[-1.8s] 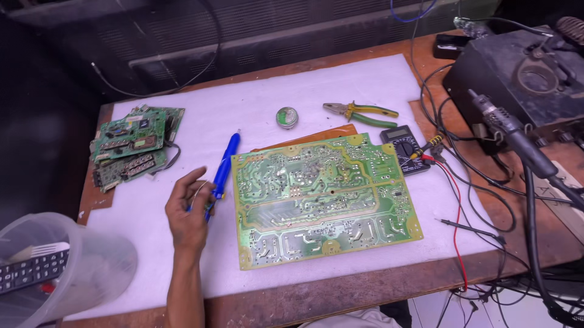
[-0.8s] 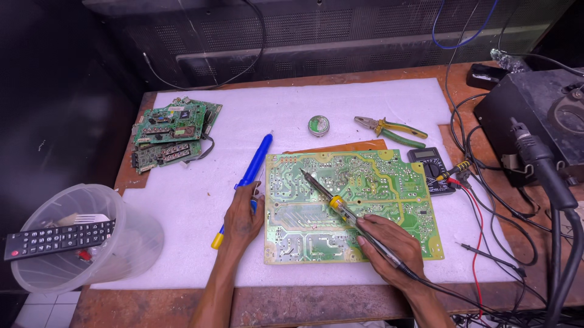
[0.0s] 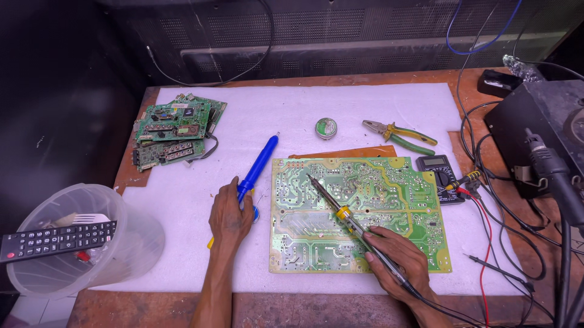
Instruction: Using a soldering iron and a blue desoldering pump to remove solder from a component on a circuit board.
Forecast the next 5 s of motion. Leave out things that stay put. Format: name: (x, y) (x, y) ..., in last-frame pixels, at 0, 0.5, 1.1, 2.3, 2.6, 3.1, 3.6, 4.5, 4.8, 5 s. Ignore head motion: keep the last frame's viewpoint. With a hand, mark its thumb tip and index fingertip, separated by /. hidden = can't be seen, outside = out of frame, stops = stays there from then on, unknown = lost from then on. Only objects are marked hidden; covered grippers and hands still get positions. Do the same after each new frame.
soldering iron with yellow collar: (354, 225) (382, 215) (383, 194) (393, 203) (366, 217) (399, 204) (363, 226) (357, 226) stops
blue desoldering pump: (244, 190) (234, 184) (326, 221) (352, 282) (346, 284) (363, 294) (266, 150) (283, 124) (280, 120) (281, 118)
left hand: (252, 195)/(237, 178) (240, 197)/(223, 172) (316, 247)/(246, 222) (339, 264)/(350, 259) (364, 264)/(366, 267) (360, 308)/(355, 282) (244, 157)/(256, 128) (264, 139)/(262, 108) stops
right hand: (367, 253)/(367, 236) (398, 252)/(403, 231) (390, 239)/(393, 210) (433, 260)/(415, 222) (401, 270)/(386, 236) (438, 246)/(419, 217) (377, 251)/(374, 232) (373, 254)/(369, 235) stops

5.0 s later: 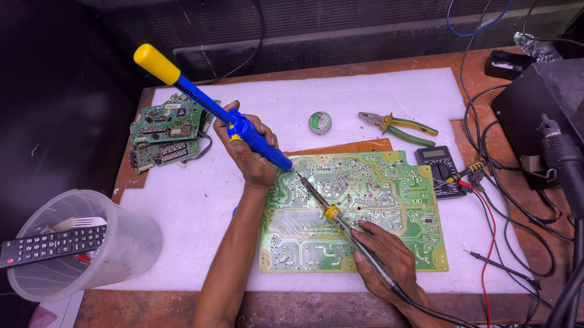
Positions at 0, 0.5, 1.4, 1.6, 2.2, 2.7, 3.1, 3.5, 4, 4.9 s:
soldering iron with yellow collar: (341, 223) (341, 223) (377, 206) (374, 207) (331, 214) (362, 193) (338, 217) (332, 221) (329, 226) (328, 227)
blue desoldering pump: (237, 124) (252, 125) (308, 262) (309, 270) (322, 272) (289, 247) (194, 148) (221, 135) (224, 136) (225, 137)
left hand: (235, 141)/(237, 108) (250, 143)/(254, 109) (299, 250)/(309, 245) (297, 254)/(307, 252) (354, 260)/(354, 263) (306, 262)/(301, 241) (189, 164)/(196, 128) (220, 150)/(221, 115) (224, 151)/(222, 115) (226, 153)/(225, 116)
right hand: (358, 253)/(355, 234) (357, 252)/(354, 233) (423, 248)/(407, 212) (427, 243)/(403, 213) (373, 251)/(358, 219) (384, 222)/(383, 200) (352, 240)/(348, 221) (344, 246)/(341, 228) (341, 248)/(336, 233) (340, 250)/(335, 237)

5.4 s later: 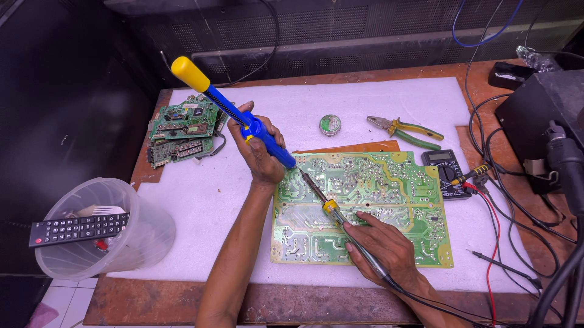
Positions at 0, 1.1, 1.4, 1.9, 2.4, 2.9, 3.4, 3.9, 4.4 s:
soldering iron with yellow collar: (339, 218) (343, 221) (384, 209) (401, 209) (397, 219) (419, 183) (346, 221) (340, 226) (341, 224)
blue desoldering pump: (251, 127) (271, 136) (269, 150) (333, 258) (353, 274) (353, 262) (254, 147) (252, 135) (245, 136)
left hand: (253, 140)/(251, 108) (283, 151)/(281, 122) (282, 169)/(277, 133) (327, 242)/(333, 241) (347, 266)/(353, 262) (350, 270)/(357, 257) (250, 163)/(262, 130) (250, 150)/(254, 118) (239, 153)/(246, 119)
right hand: (350, 241)/(346, 227) (352, 243)/(350, 229) (397, 238)/(400, 222) (442, 250)/(430, 217) (434, 264)/(419, 230) (447, 218)/(436, 188) (358, 245)/(356, 228) (351, 248)/(348, 232) (352, 247)/(348, 231)

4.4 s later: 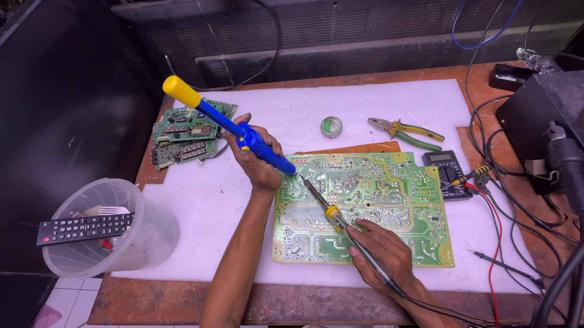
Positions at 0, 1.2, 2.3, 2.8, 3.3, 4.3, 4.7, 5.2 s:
soldering iron with yellow collar: (341, 223) (343, 224) (342, 225) (342, 224) (409, 204) (374, 187) (385, 206) (356, 224)
blue desoldering pump: (247, 137) (243, 137) (244, 137) (261, 137) (266, 158) (355, 248) (281, 168) (260, 133)
left hand: (241, 152)/(247, 120) (237, 152)/(244, 120) (238, 152)/(245, 119) (255, 152)/(262, 120) (276, 185)/(277, 147) (370, 248)/(375, 240) (296, 190)/(291, 158) (260, 145)/(261, 118)
right hand: (353, 246)/(349, 230) (354, 246)/(351, 231) (353, 245)/(350, 230) (353, 246)/(350, 230) (422, 240)/(426, 213) (410, 218)/(401, 189) (404, 231)/(404, 208) (367, 248)/(365, 229)

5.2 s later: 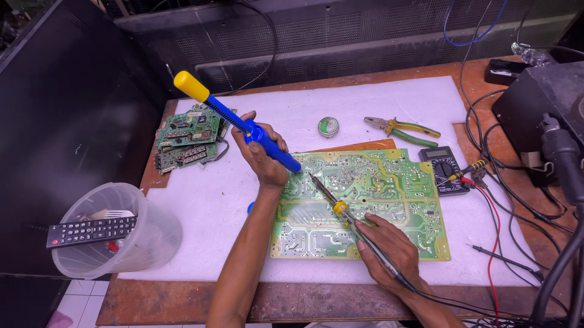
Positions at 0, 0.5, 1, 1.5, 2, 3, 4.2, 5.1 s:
soldering iron with yellow collar: (349, 219) (347, 219) (346, 217) (342, 220) (342, 214) (342, 214) (345, 215) (371, 203)
blue desoldering pump: (253, 132) (249, 133) (253, 135) (255, 137) (256, 136) (255, 138) (263, 136) (236, 164)
left hand: (252, 143)/(254, 119) (248, 146)/(251, 120) (251, 148)/(254, 121) (255, 149)/(257, 122) (257, 150)/(259, 123) (254, 151)/(256, 124) (263, 149)/(265, 121) (254, 151)/(254, 149)
right hand: (361, 241)/(358, 223) (357, 241)/(354, 224) (358, 238)/(353, 222) (352, 239)/(346, 225) (351, 228)/(350, 217) (350, 229)/(346, 219) (354, 230)/(351, 219) (385, 222)/(385, 211)

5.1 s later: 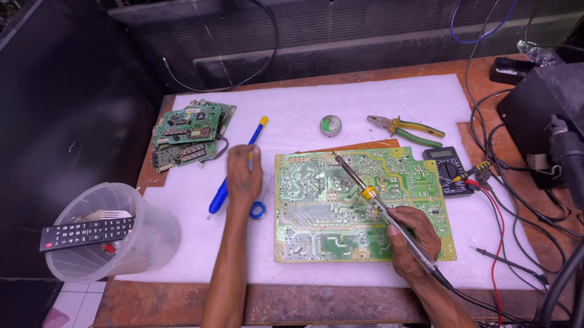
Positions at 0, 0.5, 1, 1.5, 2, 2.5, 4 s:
soldering iron with yellow collar: (379, 206) (439, 187) outside (519, 195) (453, 202) (423, 184) outside
blue desoldering pump: (239, 164) (251, 163) stops
large green and yellow circuit board: (361, 205) (364, 203) (379, 146) (387, 221) (366, 208) (361, 201) (377, 198)
small dark coil component: hidden hidden hidden (322, 166) (322, 166) (323, 147) (417, 183)
left hand: (257, 151)/(256, 148) (290, 160)/(286, 155) (281, 135)/(277, 130) (302, 246)/(299, 246) (285, 265)/(300, 220) (318, 151)/(316, 139) (343, 188)/(340, 175)
right hand: (393, 226)/(393, 215) (454, 207)/(456, 192) outside (518, 236)/(536, 212) (452, 230)/(463, 213) (435, 203)/(434, 188) outside

